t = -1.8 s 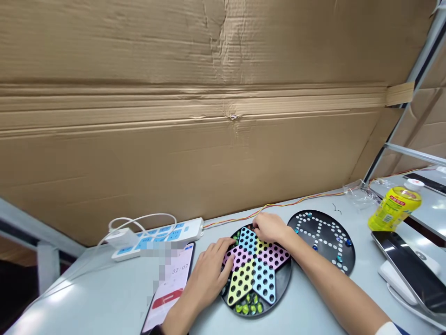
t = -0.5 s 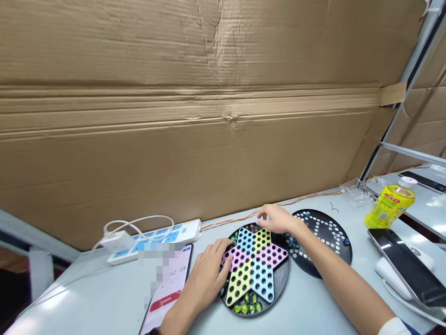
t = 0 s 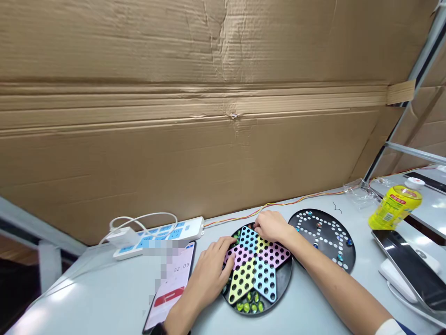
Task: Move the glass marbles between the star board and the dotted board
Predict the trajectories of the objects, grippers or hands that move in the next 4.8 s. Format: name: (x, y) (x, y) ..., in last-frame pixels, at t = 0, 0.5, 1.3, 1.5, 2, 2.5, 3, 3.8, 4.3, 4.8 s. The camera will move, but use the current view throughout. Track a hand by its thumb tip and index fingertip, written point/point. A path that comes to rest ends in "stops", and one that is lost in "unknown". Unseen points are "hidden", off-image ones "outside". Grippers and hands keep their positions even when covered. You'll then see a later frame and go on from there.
red glass marble: hidden hidden hidden hidden hidden hidden (296, 207) (290, 226) stops
right hand: (259, 227)/(259, 230) (260, 228)/(258, 229) (255, 228)/(257, 228) (254, 229)/(257, 229) (253, 228)/(256, 228) (265, 217)/(268, 222) (294, 214)/(294, 215) (252, 231)/(250, 229) (258, 230)/(255, 237) (258, 231)/(253, 236)

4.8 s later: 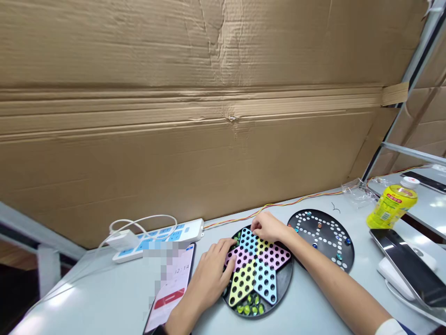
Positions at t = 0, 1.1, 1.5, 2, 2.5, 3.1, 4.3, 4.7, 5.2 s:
round black board with colorful star: (255, 268) (255, 268) (255, 268) (255, 268) (255, 268) (253, 256) stops
left hand: (235, 254)/(239, 244) (235, 254)/(240, 244) (235, 254)/(240, 244) (234, 255)/(239, 244) (239, 262)/(239, 244) (236, 254)/(233, 237) (238, 256)/(237, 239) stops
right hand: (258, 231)/(252, 237) (253, 230)/(256, 228) (251, 228)/(257, 227) (258, 214)/(265, 225) (297, 219)/(304, 222) (245, 285)/(249, 269) (242, 310)/(251, 291) (241, 308)/(253, 298) (257, 293)/(259, 297)

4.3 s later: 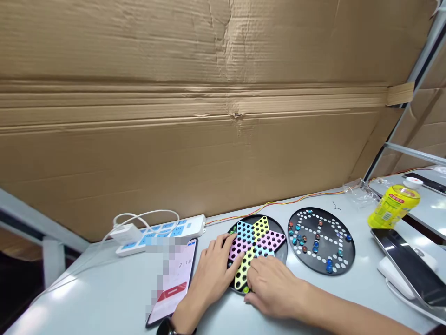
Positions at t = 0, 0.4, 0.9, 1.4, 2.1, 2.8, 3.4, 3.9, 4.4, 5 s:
right hand: (243, 305)/(252, 287) (242, 302)/(253, 294) (258, 288)/(259, 292) (263, 286)/(262, 295) (284, 214)/(292, 222) (286, 233)/(281, 235) (254, 300)/(256, 294) (253, 299)/(259, 297) (253, 306)/(260, 292) (264, 288)/(259, 290)

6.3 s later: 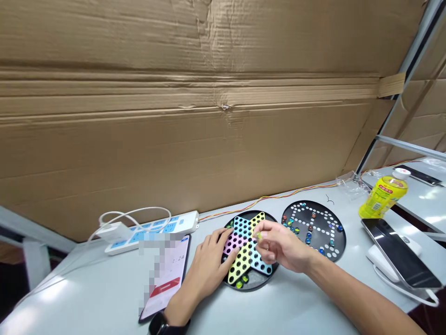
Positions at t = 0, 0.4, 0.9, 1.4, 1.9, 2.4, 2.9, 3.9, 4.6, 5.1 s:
left hand: (236, 248)/(235, 231) (236, 247)/(235, 231) (235, 248)/(235, 231) (236, 247)/(236, 231) (234, 247)/(235, 231) (235, 247)/(236, 230) (236, 246)/(235, 231) (235, 248)/(235, 231) (233, 247)/(234, 231) (224, 240)/(230, 231)
right hand: (257, 237)/(258, 238) (246, 249)/(259, 264) (255, 282)/(248, 284) (257, 283)/(252, 282) (254, 283)/(254, 286) (259, 275)/(254, 276) (299, 220)/(296, 221) (240, 297)/(240, 296) (247, 296)/(246, 297) (249, 300)/(242, 298)

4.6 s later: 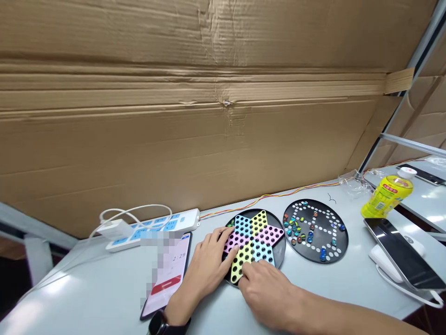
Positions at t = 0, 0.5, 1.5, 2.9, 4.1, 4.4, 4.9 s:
handful of clear white marbles: hidden hidden hidden hidden (262, 258) (265, 260) (281, 237)
left hand: (235, 245)/(235, 229) (226, 238)/(231, 229) (216, 256)/(222, 256) (222, 270)/(225, 272) (256, 262)/(264, 264) (255, 260)/(262, 250) (221, 264)/(219, 258)
right hand: (248, 294)/(247, 295) (250, 298)/(243, 296) (305, 212)/(300, 212) (278, 229)/(280, 231) (255, 236)/(249, 261) (257, 237)/(257, 249) (277, 214)/(275, 225)

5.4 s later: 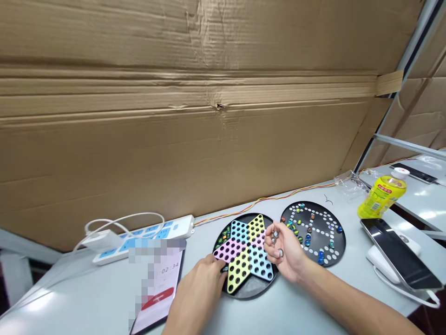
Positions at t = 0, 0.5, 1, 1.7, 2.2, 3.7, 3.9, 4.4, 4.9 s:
handful of clear white marbles: (277, 244) (270, 252) (269, 257) (266, 264) hidden hidden hidden hidden hidden
left hand: (218, 272)/(223, 274) (225, 260)/(227, 259) (237, 262)/(246, 254) (223, 259)/(222, 261) (248, 274)/(257, 263) (208, 246)/(222, 239) (208, 245)/(220, 239) (211, 246)/(220, 242) (222, 233)/(227, 236)
right hand: (271, 221)/(269, 233) (263, 228)/(260, 241) unknown

